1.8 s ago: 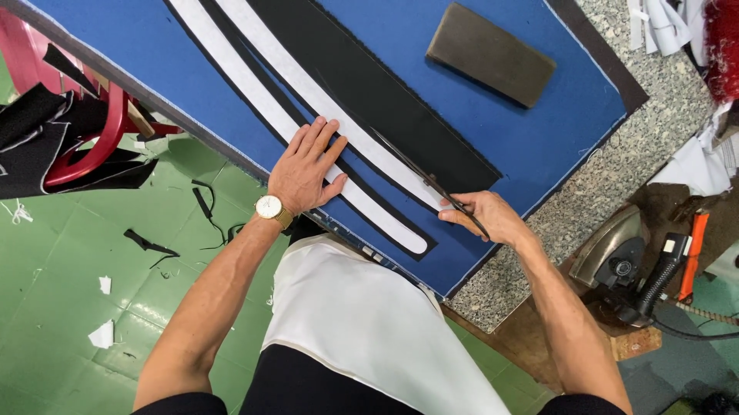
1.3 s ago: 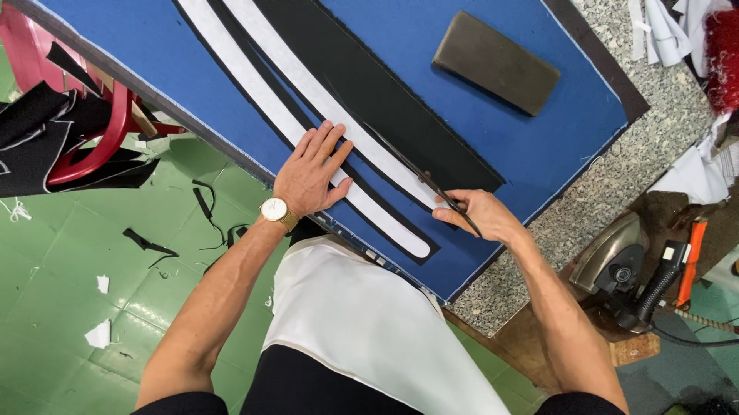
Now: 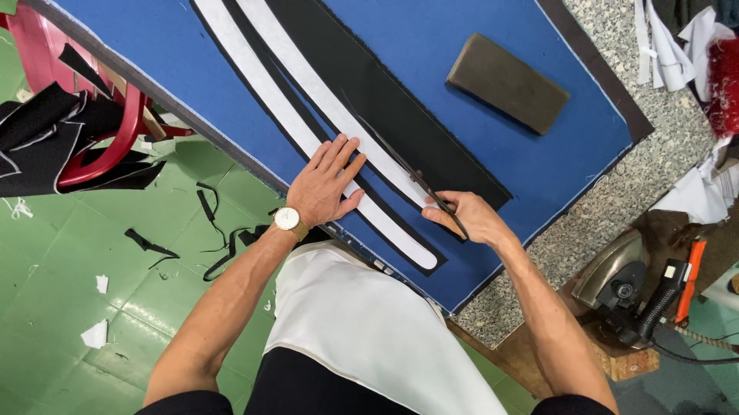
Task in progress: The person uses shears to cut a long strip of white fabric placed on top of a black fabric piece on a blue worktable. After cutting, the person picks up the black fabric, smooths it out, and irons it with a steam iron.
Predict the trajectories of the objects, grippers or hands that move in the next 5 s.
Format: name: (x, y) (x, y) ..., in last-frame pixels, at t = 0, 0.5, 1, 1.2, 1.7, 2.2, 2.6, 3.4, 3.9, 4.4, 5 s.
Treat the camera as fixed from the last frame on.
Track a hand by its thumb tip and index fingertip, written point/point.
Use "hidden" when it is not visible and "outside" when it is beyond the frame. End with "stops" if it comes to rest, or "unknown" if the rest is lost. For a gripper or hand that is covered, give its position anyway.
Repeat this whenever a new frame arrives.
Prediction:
large metal shears: (416, 178) (417, 177) (412, 176) (411, 173) (406, 166) (398, 159) (402, 159) (392, 151) (388, 146) (376, 134) (363, 123)
left hand: (366, 190)/(367, 154) (366, 189)/(367, 154) (365, 189)/(366, 153) (364, 189)/(366, 153) (316, 121)/(303, 88) (311, 120)/(302, 87) (310, 120)/(302, 90) (308, 119)/(302, 87) (271, 87)/(264, 52) (265, 86)/(258, 49) (264, 84)/(257, 47)
right hand: (422, 211)/(431, 202) (423, 212)/(431, 204) (416, 212)/(422, 202) (420, 209)/(425, 200) (411, 201)/(419, 194) (403, 196)/(412, 189) (409, 194)/(417, 187) (394, 184)/(404, 180) (391, 182)/(400, 177) (378, 169)/(390, 166) (363, 159)/(378, 158)

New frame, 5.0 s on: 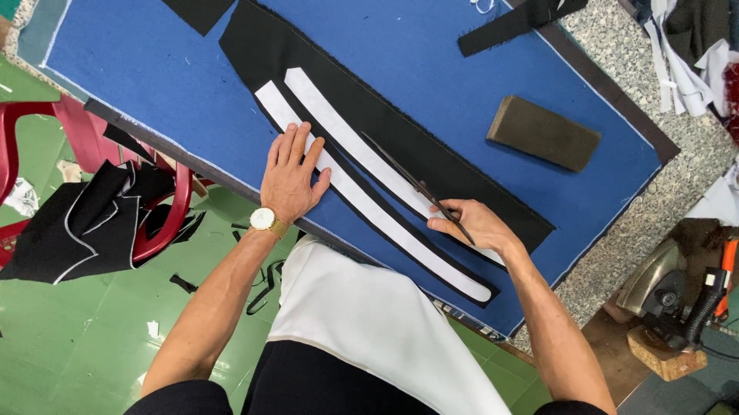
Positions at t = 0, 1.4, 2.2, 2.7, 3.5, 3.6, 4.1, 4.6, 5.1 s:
large metal shears: (420, 188) (401, 176) (400, 175) (397, 174) (397, 172) (394, 169) (384, 164) (378, 152) (371, 148)
left hand: (331, 167)/(324, 138) (329, 166)/(321, 137) (317, 156)/(307, 119) (286, 97)/(265, 48) (313, 174)/(309, 140) (313, 173)/(309, 140) stops
right hand: (428, 223)/(436, 215) (408, 212)/(409, 209) (408, 209)/(414, 207) (401, 212)/(410, 208) (401, 207)/(412, 200) (398, 205)/(409, 199) (387, 203)/(395, 201) (382, 187)/(393, 186) (374, 186)/(383, 186)

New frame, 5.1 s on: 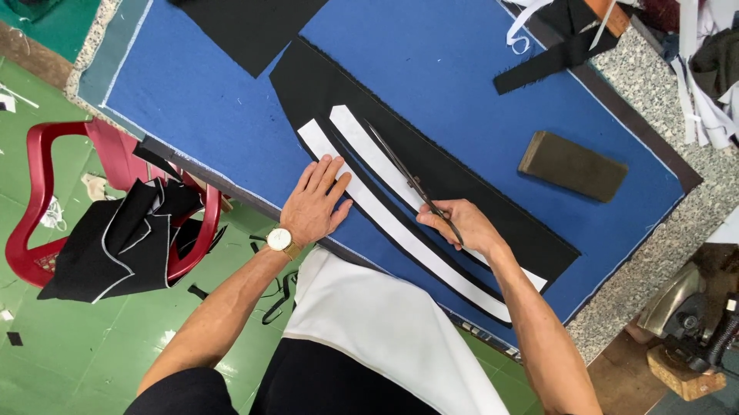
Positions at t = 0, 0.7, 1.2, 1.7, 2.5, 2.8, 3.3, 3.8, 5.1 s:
large metal shears: (413, 182) (400, 167) (401, 167) (386, 152) (370, 132) (368, 129) (354, 119) (495, 226) (616, 249)
left hand: (353, 201)/(350, 175) (352, 201)/(350, 174) (352, 201)/(350, 175) (352, 201)/(349, 175) (352, 201)/(348, 175) (351, 200)/(348, 174) (351, 201)/(348, 175) (392, 163)/(390, 136) (414, 147)/(421, 128)
right hand: (418, 220)/(423, 217) (402, 199)/(411, 201) (404, 200)/(411, 202) (388, 185)/(398, 188) (368, 166)/(380, 174) (364, 159)/(379, 170) (353, 154)/(364, 164) (482, 272)/(481, 249) (584, 273)/(607, 266)

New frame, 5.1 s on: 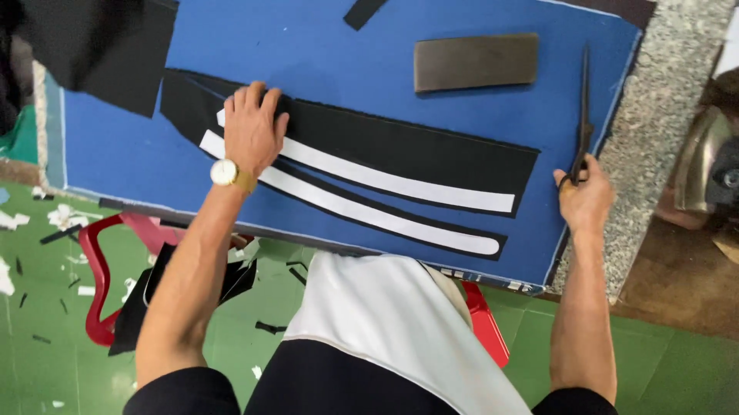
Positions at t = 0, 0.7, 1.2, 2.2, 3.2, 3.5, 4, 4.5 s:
large metal shears: (584, 129) (581, 139) (581, 139) (581, 159) (174, 229) (178, 218) (163, 192) (162, 197)
left hand: (285, 115)/(277, 95) (205, 158)/(185, 144) (216, 95)/(196, 69) (204, 209)/(181, 189) (173, 147)/(177, 159) (173, 145)/(178, 158) (182, 143)/(181, 154) (179, 142)/(179, 153)
right hand: (558, 172)/(585, 154) (507, 205)/(530, 194) (507, 204)/(522, 199) (575, 187)/(587, 162) (182, 266)/(186, 260) (173, 251)/(184, 236) (149, 223)/(167, 209) (149, 231)/(169, 214)

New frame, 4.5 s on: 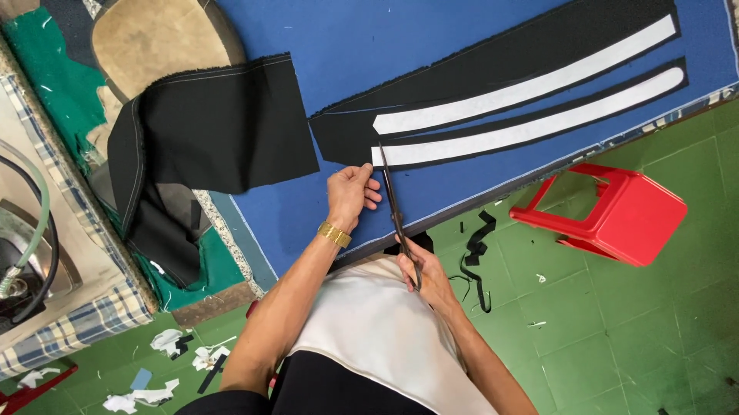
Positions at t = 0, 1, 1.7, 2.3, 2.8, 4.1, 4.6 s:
large metal shears: (396, 218) (380, 207) (381, 199) (376, 197) (374, 182) (474, 198) (730, 50)
small black fabric offcut: hidden hidden (340, 142) (338, 141) (339, 141) (344, 137) (368, 144)
left hand: (370, 166)/(373, 178) (368, 167)/(371, 175) (356, 167)/(360, 174) (357, 168)/(360, 175) (358, 168)/(361, 174) (346, 168)/(342, 172) (362, 147)/(358, 153)
right hand: (400, 257)/(395, 237) (377, 247)/(377, 236) (380, 234)/(379, 227) (374, 231)/(373, 225) (374, 214)/(372, 212) (489, 229)/(474, 236) (690, 100)/(677, 99)

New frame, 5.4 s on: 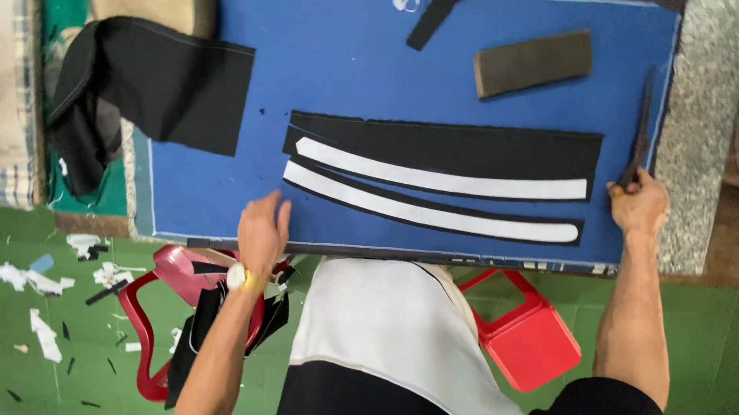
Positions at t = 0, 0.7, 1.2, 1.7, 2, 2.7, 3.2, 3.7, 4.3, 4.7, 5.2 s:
large metal shears: (639, 144) (637, 147) (637, 147) (637, 147) (637, 147) (637, 147) (637, 147) (637, 147) (637, 147) (642, 146) (657, 116)
black and white fabric strip with rounded end: (430, 217) (432, 216) (436, 188) (434, 182) (435, 182) (432, 183) (442, 191) (472, 165) (265, 95) (265, 108) (265, 108)
black and white fabric strip with pointed end: (439, 182) (439, 182) (439, 182) (435, 175) (432, 171) (433, 170) (444, 181) (461, 152) hidden hidden hidden
left hand: (288, 205)/(279, 192) (310, 179)/(304, 170) (295, 151)/(293, 148) (313, 150)/(291, 132) (302, 152)/(293, 153) (297, 143)/(305, 149) (381, 185)/(364, 125) (329, 230)/(337, 217) (237, 147)/(229, 130) (354, 135)/(347, 110) (353, 138)/(343, 123)
right hand: (611, 183)/(629, 171) (562, 234)/(591, 230) (599, 204)/(604, 201) (573, 182)/(601, 174) (586, 189)/(597, 191) (590, 194)/(595, 197) (624, 226)/(626, 214) (629, 69)/(649, 50) (493, 52)/(502, 33) (613, 179)/(637, 170) (653, 135)/(660, 122)

